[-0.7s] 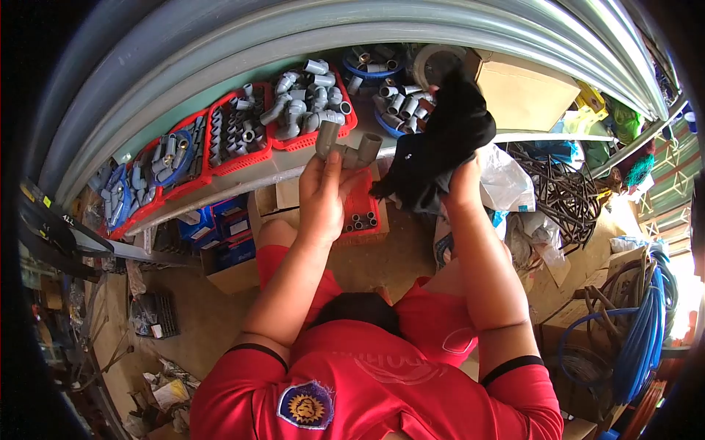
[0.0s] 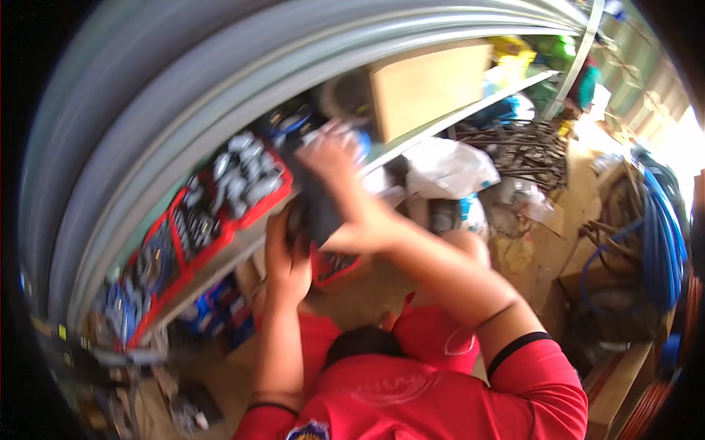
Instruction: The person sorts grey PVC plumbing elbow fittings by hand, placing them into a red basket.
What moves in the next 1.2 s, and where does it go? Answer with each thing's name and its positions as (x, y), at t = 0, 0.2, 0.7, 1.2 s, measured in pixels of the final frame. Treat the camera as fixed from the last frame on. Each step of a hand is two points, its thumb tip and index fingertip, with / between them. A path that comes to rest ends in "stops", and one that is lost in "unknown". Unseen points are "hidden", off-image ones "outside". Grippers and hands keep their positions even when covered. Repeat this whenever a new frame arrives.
black cloth: (314, 207) (309, 228) (347, 227) (319, 232)
left hand: (303, 232)/(295, 208) (307, 231)/(299, 207) (307, 228)/(300, 210) (284, 226)/(282, 201)
right hand: (315, 218)/(316, 160) (319, 229)/(309, 195) (351, 152)/(348, 160) (324, 244)/(305, 194)

